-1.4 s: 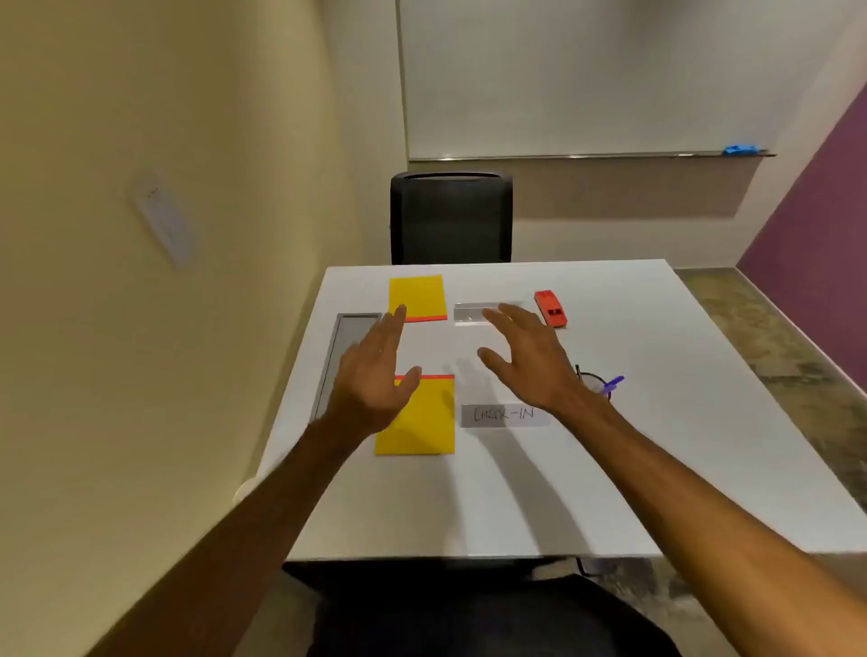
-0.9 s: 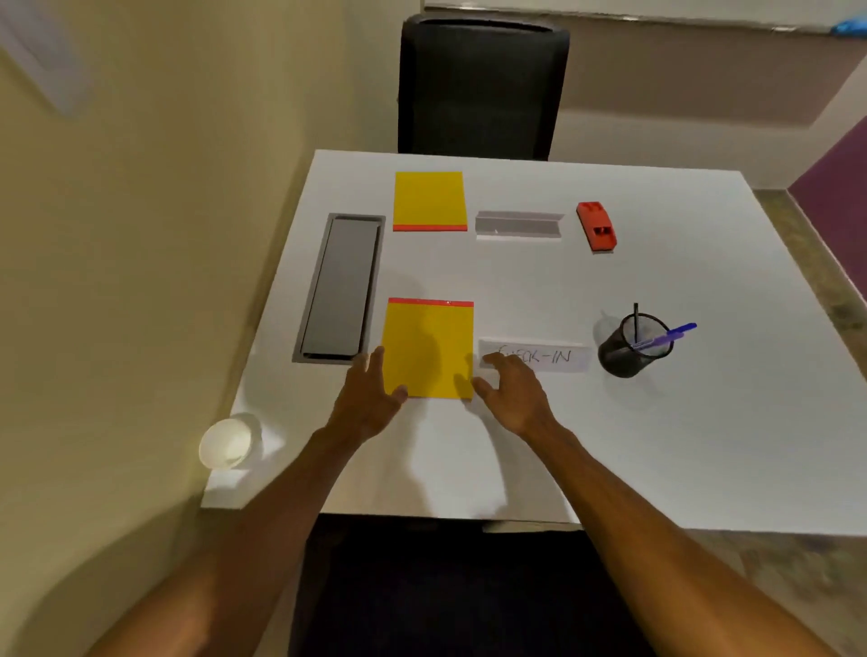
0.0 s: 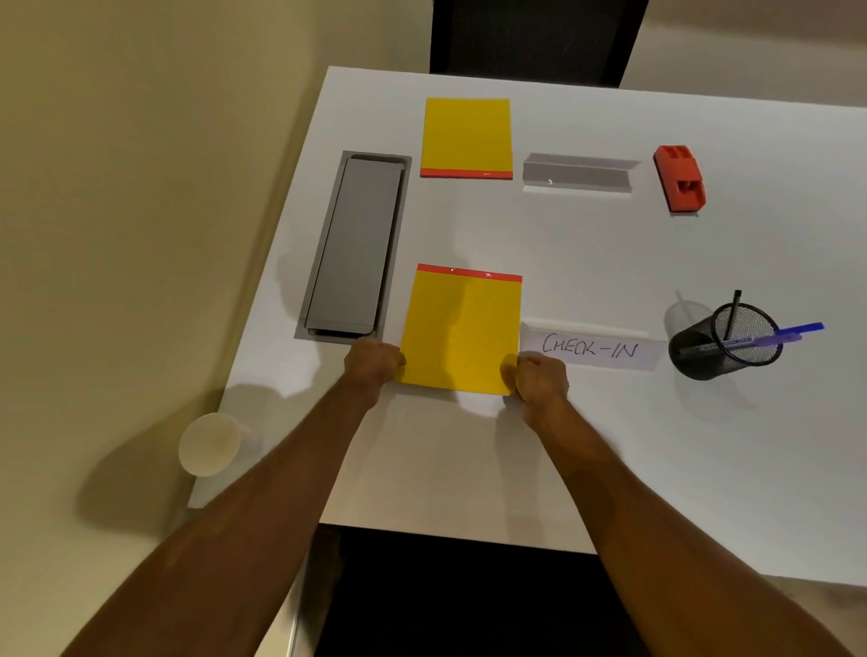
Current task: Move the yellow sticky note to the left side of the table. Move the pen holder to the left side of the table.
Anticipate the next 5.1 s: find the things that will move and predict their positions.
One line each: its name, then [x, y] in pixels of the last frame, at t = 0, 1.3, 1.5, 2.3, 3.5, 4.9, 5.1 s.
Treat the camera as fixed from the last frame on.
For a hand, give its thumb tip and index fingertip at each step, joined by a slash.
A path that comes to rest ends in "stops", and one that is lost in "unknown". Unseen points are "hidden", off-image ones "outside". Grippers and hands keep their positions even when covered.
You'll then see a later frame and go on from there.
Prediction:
yellow notepad with red strip: [462, 329] [314, 322] [314, 322] [298, 322] [313, 325] stops
black mesh pen holder with pens: [722, 341] [722, 341] [722, 341] [722, 341] [712, 342] [695, 265] [608, 268]
left hand: [401, 364]/[391, 364] [289, 366]/[262, 338] [297, 370]/[267, 335] [327, 337]/[290, 305] [523, 346]/[513, 307] [598, 346]/[551, 279] [620, 340]/[563, 250]
right hand: [511, 367]/[509, 362] [361, 362]/[358, 345] [361, 364]/[355, 354] [373, 342]/[388, 328] [693, 371]/[762, 350] [678, 288]/[733, 235] [590, 294]/[632, 232]

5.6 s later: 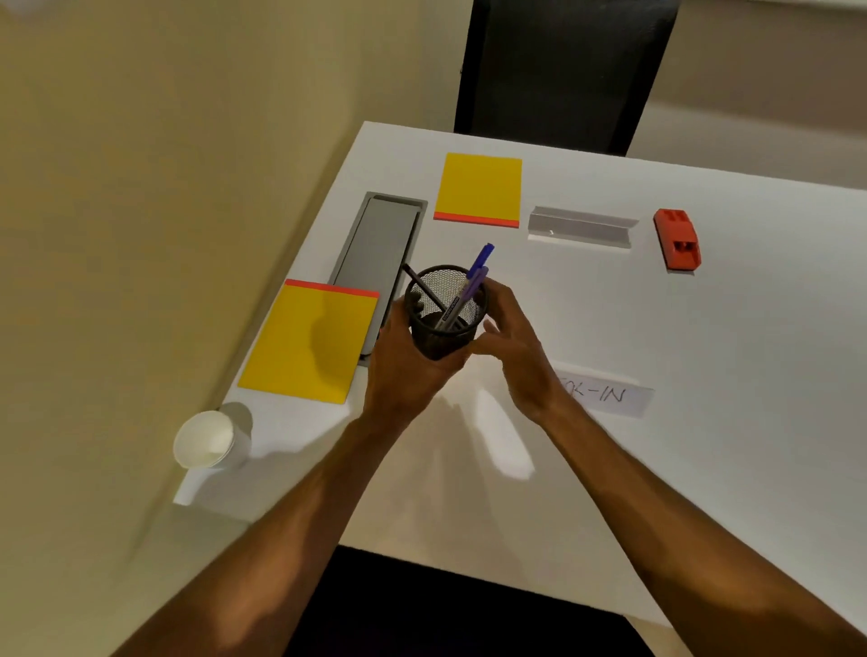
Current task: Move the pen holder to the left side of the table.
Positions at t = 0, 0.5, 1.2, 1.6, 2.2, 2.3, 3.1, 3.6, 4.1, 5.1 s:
black mesh pen holder with pens: [444, 310] [350, 276] [306, 232] [298, 235] [301, 241] stops
left hand: [473, 342]/[426, 297] [382, 306]/[341, 276] [336, 252]/[287, 235] [329, 255]/[277, 239] [334, 262]/[279, 252] [334, 269]/[278, 261] [431, 355]/[396, 285] outside unknown
right hand: [465, 346]/[467, 286] [424, 343]/[443, 311] [422, 345]/[443, 310] [422, 345]/[443, 310] [422, 345]/[444, 311] [422, 343]/[444, 310] [484, 345]/[516, 286] outside unknown

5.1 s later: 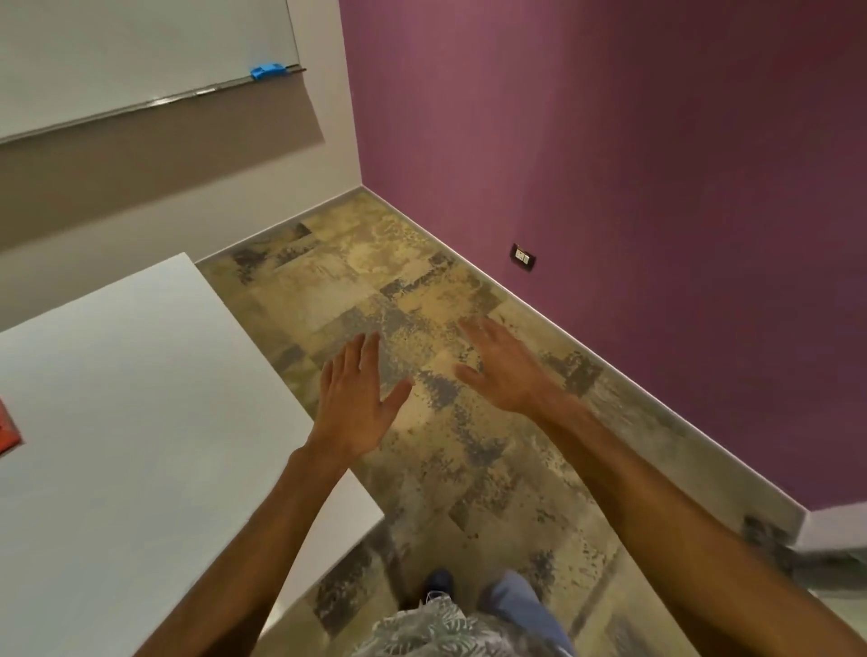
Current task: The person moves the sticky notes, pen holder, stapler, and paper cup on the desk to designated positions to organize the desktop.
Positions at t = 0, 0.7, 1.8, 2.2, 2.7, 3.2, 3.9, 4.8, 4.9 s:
left hand: [410, 373]/[373, 331] [408, 206]/[366, 188] [218, 105]/[176, 91] [156, 88]/[111, 82] [66, 97]/[16, 95] outside outside outside outside
right hand: [454, 363]/[462, 317] [437, 207]/[429, 184] [232, 98]/[218, 87] [164, 85]/[144, 80] [71, 98]/[41, 97] outside outside outside outside

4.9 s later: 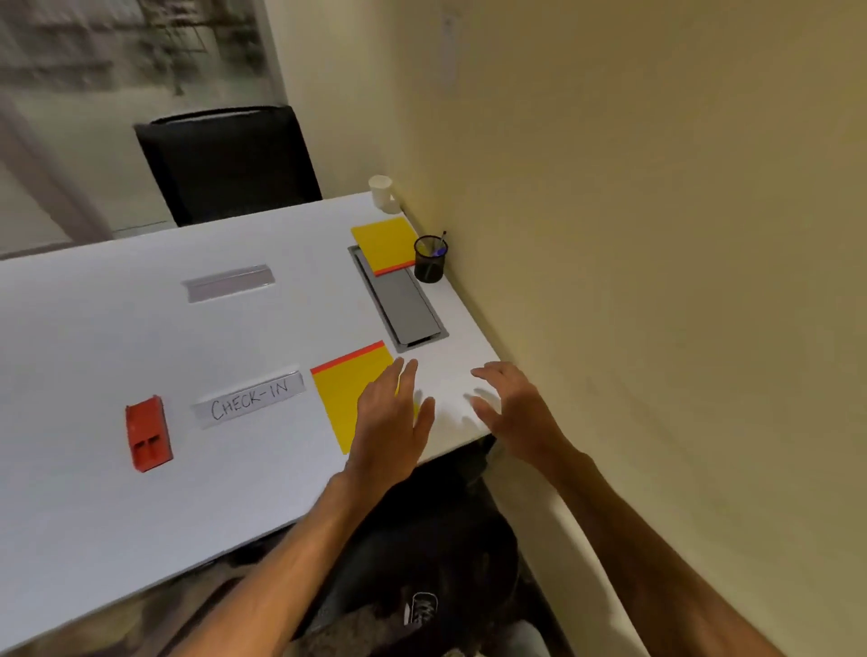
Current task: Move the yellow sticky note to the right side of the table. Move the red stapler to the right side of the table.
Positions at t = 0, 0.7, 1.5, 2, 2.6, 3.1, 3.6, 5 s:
yellow notepad with red strip: [355, 392] [355, 392] [366, 393] [394, 373] [460, 369] stops
left hand: [428, 404]/[412, 369] [381, 408]/[344, 381] [335, 417]/[335, 423] [368, 407]/[363, 395] [435, 396]/[434, 393] [443, 398]/[440, 400] [437, 384]/[427, 385] [183, 440]/[132, 444]
right hand: [476, 400]/[477, 374] [418, 391]/[414, 374] [405, 384]/[413, 388] [434, 372]/[432, 366] [504, 368]/[496, 368] [503, 376]/[504, 371] [493, 372]/[492, 356] [268, 460]/[249, 435]

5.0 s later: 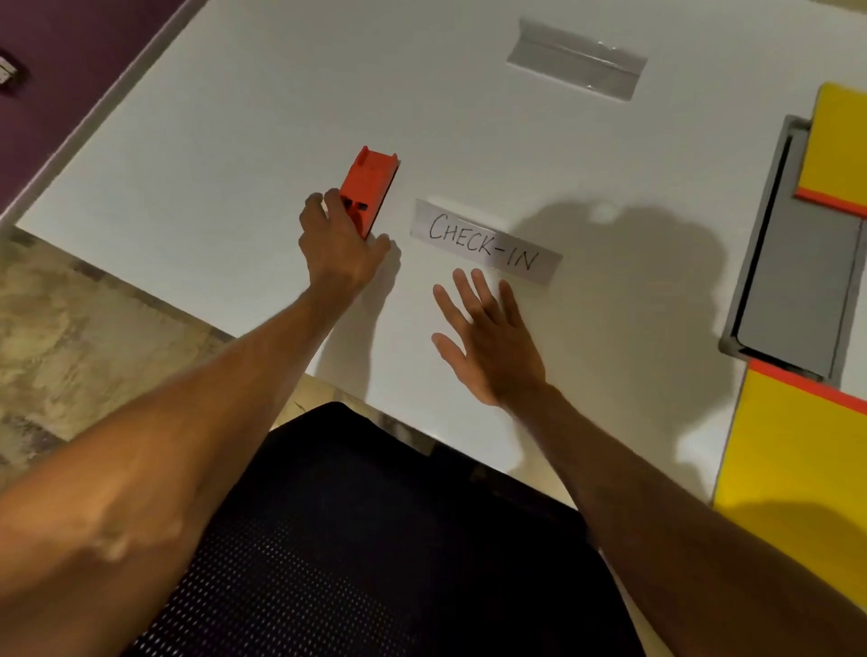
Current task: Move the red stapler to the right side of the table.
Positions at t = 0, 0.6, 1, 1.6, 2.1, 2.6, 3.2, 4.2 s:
red stapler: [366, 191] [366, 189] [405, 238] [689, 309] outside outside outside outside
left hand: [383, 236]/[337, 197] [380, 211]/[347, 199] [420, 271]/[390, 262] [664, 377]/[662, 302] [740, 345]/[724, 286] [726, 348]/[716, 286] [729, 349]/[718, 285] [794, 380]/[757, 279]
right hand: [442, 337]/[446, 289] [442, 338]/[446, 288] [454, 310]/[461, 274] [671, 296]/[659, 308] outside outside outside [844, 405]/outside

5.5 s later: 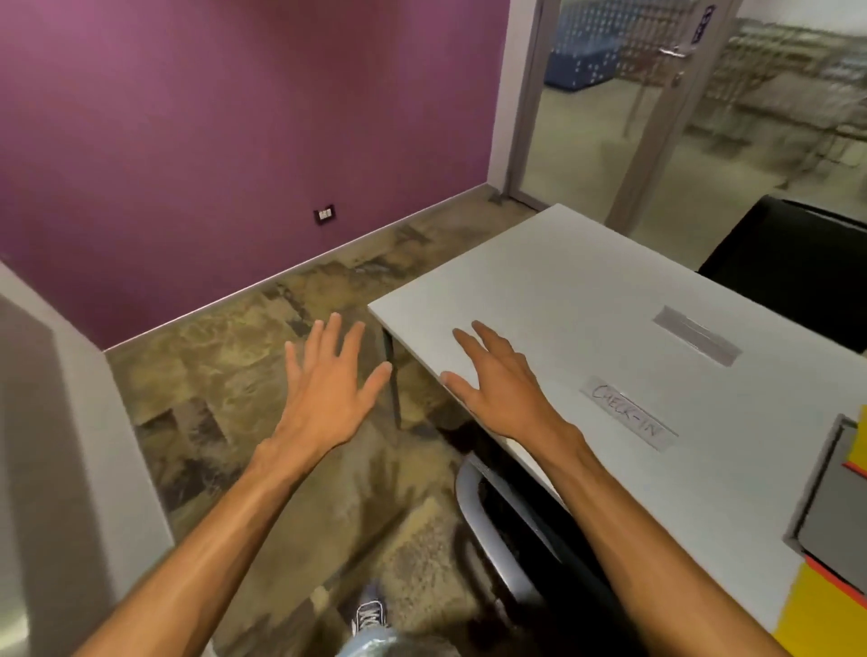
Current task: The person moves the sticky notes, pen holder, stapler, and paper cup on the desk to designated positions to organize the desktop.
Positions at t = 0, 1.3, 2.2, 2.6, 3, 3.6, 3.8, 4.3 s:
left hand: [385, 361]/[357, 322] [251, 168]/[237, 152] [344, 109]/[348, 104] [419, 102]/[425, 95] [481, 100]/[489, 95] [566, 90]/[582, 84] [588, 90]/[605, 83] [674, 98]/[695, 94]
right hand: [446, 371]/[459, 327] [278, 178]/[287, 165] [371, 126]/[388, 122] [439, 117]/[456, 113] [496, 109]/[514, 109] [576, 102]/[594, 105] [598, 100]/[616, 102] [682, 108]/[701, 112]

